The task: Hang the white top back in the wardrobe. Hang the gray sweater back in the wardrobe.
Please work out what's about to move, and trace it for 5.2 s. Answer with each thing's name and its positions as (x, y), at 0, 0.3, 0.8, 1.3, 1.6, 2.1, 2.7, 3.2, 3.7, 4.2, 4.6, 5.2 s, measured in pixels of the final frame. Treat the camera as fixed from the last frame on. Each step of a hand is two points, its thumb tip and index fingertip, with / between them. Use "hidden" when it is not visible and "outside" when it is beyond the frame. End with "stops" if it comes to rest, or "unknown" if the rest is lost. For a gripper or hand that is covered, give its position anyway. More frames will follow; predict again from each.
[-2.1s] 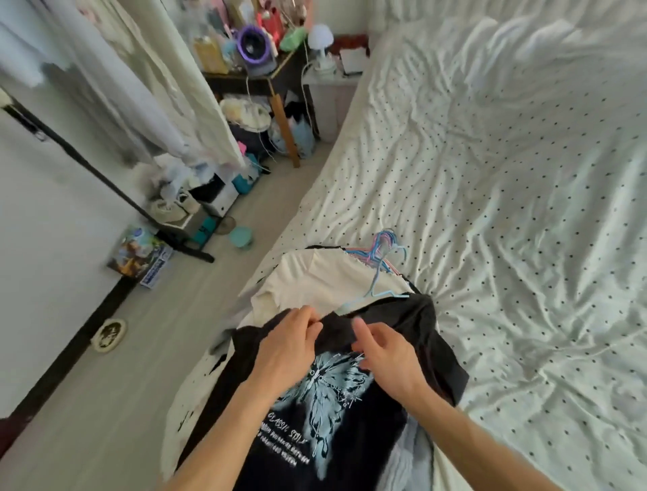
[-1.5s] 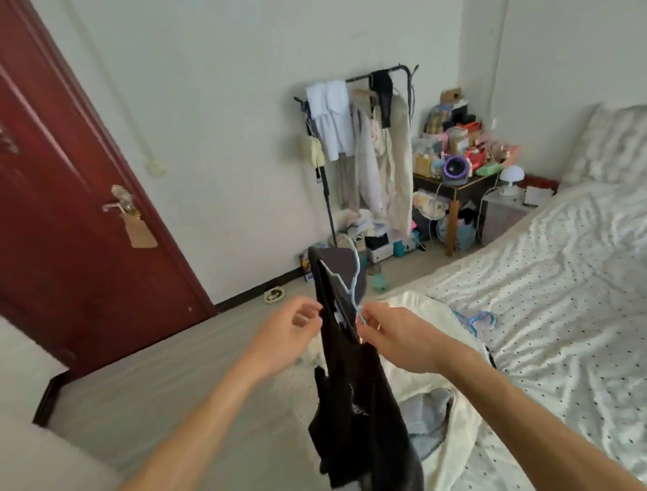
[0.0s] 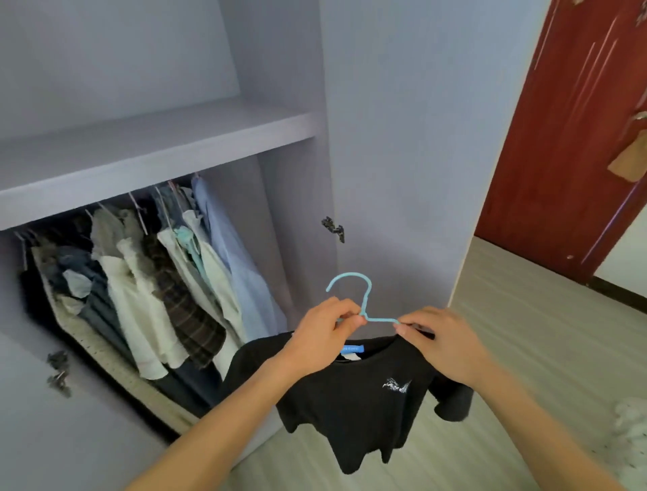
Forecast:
black butterfly-print T-shirt on a light blue hanger: (349, 395) (358, 391) (371, 359) (315, 300) (290, 279) (260, 256) (252, 256) (249, 256) (249, 256) (249, 256) hidden hidden
left hand: (360, 317)/(365, 323) (346, 313)/(349, 315) (229, 255)/(215, 216) (173, 172)/(156, 142) (171, 173)/(161, 144) (165, 170)/(155, 143) (166, 169)/(157, 144) (176, 174)/(161, 143) (247, 202)/(225, 188) (424, 327)/(416, 307) (547, 393)/(547, 376) outside
right hand: (398, 327)/(394, 331) (379, 324)/(376, 330) (356, 273)/(356, 279) (293, 223)/(293, 231) (277, 227)/(278, 234) (241, 194)/(243, 198) (217, 196)/(219, 197) (233, 222)/(237, 214) (344, 247)/(332, 230) (495, 339)/(485, 328) (606, 476)/(613, 455) outside

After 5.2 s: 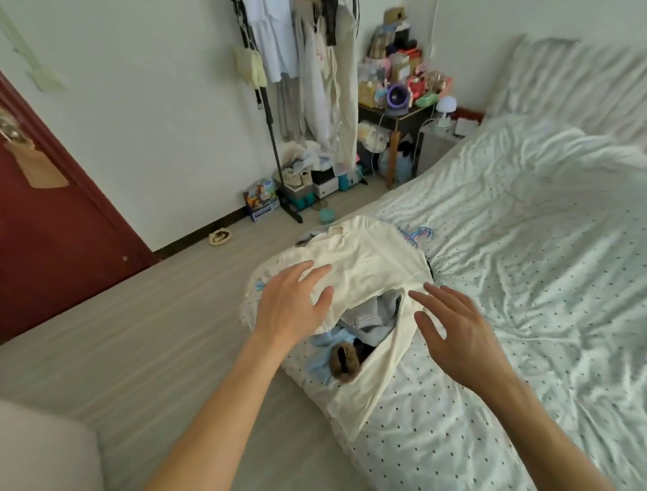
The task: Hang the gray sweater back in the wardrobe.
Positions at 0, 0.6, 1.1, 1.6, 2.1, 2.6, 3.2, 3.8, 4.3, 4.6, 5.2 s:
white long-sleeve top on a blue hanger: (359, 268) (359, 268) (359, 268) (371, 271) (361, 247) (340, 218) (298, 234) (210, 406) outside outside outside
left hand: (329, 285)/(328, 263) (345, 245)/(346, 234) (371, 240)/(377, 230) (385, 223)/(385, 223) (372, 209)/(372, 209) (327, 161)/(326, 161) (71, 192)/(41, 144) (63, 440)/(75, 445) outside unknown
right hand: (420, 318)/(413, 297) (406, 261)/(406, 250) (407, 256)/(417, 249) (421, 260)/(424, 259) (394, 212)/(392, 224) (341, 148)/(342, 155) (227, 164)/(224, 168) (182, 309)/(176, 318) outside outside outside

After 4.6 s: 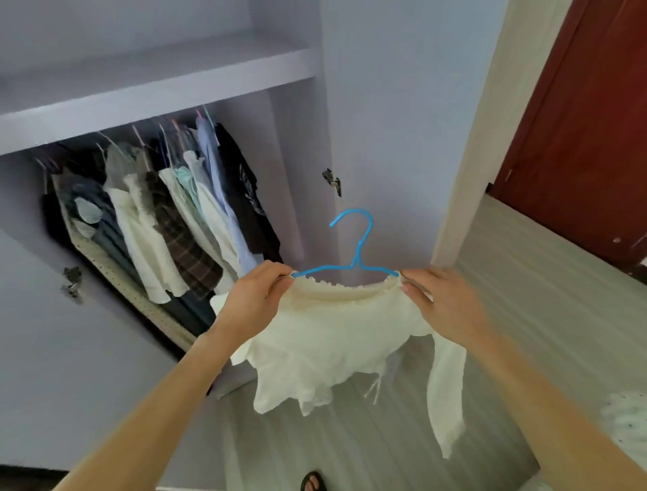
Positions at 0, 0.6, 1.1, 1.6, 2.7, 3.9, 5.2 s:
white long-sleeve top on a blue hanger: (329, 329) (293, 286) (290, 279) (317, 252) (261, 197) (231, 202) hidden
left hand: (287, 277)/(290, 273) (245, 232)/(250, 232) (236, 218)/(241, 197) (148, 95)/(126, 61) (153, 105)/(129, 77) (161, 119)/(131, 77) outside
right hand: (407, 286)/(400, 278) (346, 236)/(345, 237) (326, 235)/(330, 239) (308, 198)/(312, 206) (245, 139)/(250, 144) (249, 150)/(250, 139) outside

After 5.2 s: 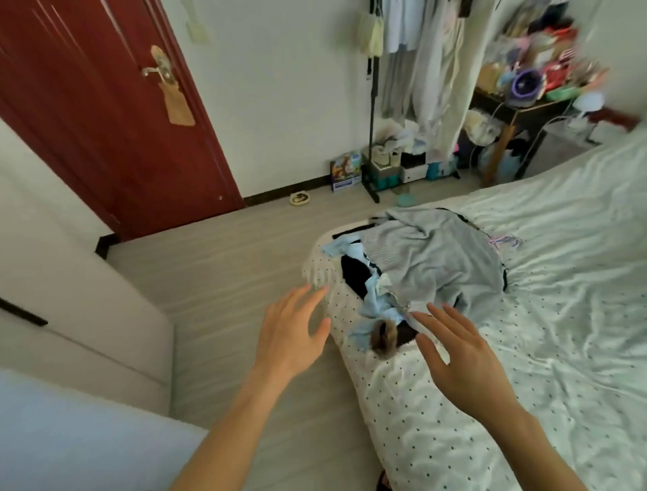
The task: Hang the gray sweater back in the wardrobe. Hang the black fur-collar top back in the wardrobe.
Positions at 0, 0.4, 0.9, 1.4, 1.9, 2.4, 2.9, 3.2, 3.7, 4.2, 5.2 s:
gray knit sweater on a pink hanger: (435, 258) (435, 258) (435, 258) (435, 258) (435, 258) (436, 259) (447, 245) (422, 245) (370, 249) (253, 374) outside
left hand: (327, 316)/(324, 284) (393, 247)/(392, 222) (450, 215)/(451, 205) (459, 227)/(465, 219) (460, 230)/(462, 223) (460, 215)/(456, 216) (436, 198)/(431, 201) (398, 186)/(393, 187) (231, 212)/(215, 179) (107, 361)/(104, 390) outside
right hand: (419, 338)/(415, 316) (488, 281)/(486, 263) (511, 251)/(512, 244) (489, 257)/(505, 254) (481, 265)/(499, 264) (497, 248)/(507, 251) (451, 185)/(449, 197) (410, 165)/(418, 164) (348, 182)/(349, 182) (196, 304)/(184, 313) outside

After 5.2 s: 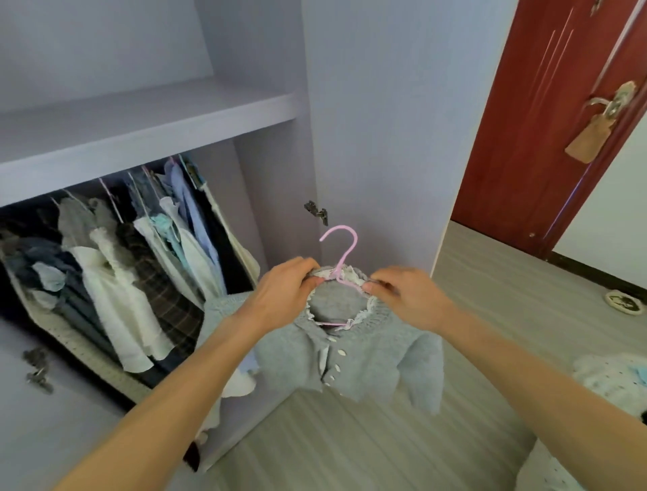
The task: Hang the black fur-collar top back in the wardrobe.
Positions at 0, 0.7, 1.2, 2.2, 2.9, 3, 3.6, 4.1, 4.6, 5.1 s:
gray knit sweater on a pink hanger: (334, 349) (340, 379) (358, 360) (391, 351) (310, 250) (301, 246) (272, 247) (253, 233) (257, 247) (248, 233)
left hand: (320, 275)/(316, 280) (321, 294)/(323, 293) (350, 291)/(353, 297) (284, 286)/(271, 261) (179, 142)/(153, 106) (171, 138)/(147, 104) (168, 140)/(140, 108) stops
right hand: (366, 283)/(376, 295) (362, 302)/(378, 306) (384, 311)/(382, 301) (383, 297)/(389, 300) (297, 199)/(302, 201) (286, 197)/(291, 199) (252, 194)/(257, 193) (227, 181)/(231, 175) (228, 203)/(231, 196) (216, 179)/(218, 171)

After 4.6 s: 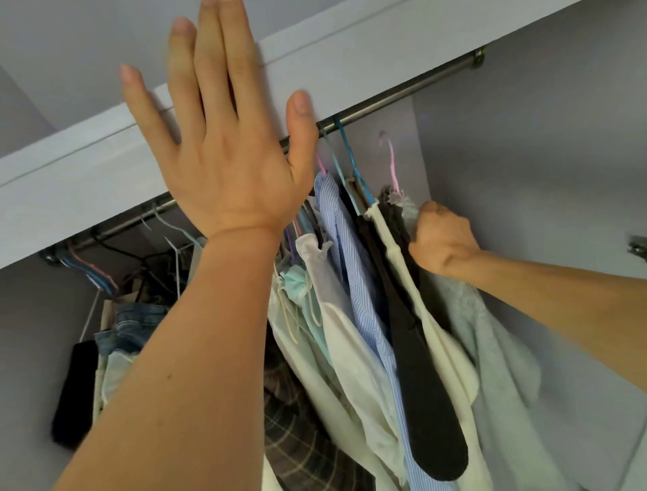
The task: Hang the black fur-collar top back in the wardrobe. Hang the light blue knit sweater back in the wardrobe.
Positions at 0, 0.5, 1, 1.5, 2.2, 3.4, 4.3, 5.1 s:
gray knit sweater on a pink hanger: (480, 339) (460, 305) (463, 319) (465, 315) (526, 383) hidden hidden hidden
left hand: (288, 91)/(219, 10) (290, 91)/(217, 5) (288, 88)/outside (286, 90)/outside (320, 79)/outside unknown
right hand: (419, 239)/(425, 225) (398, 193)/(400, 177) (401, 243)/(416, 225) (403, 262)/(414, 246) unknown

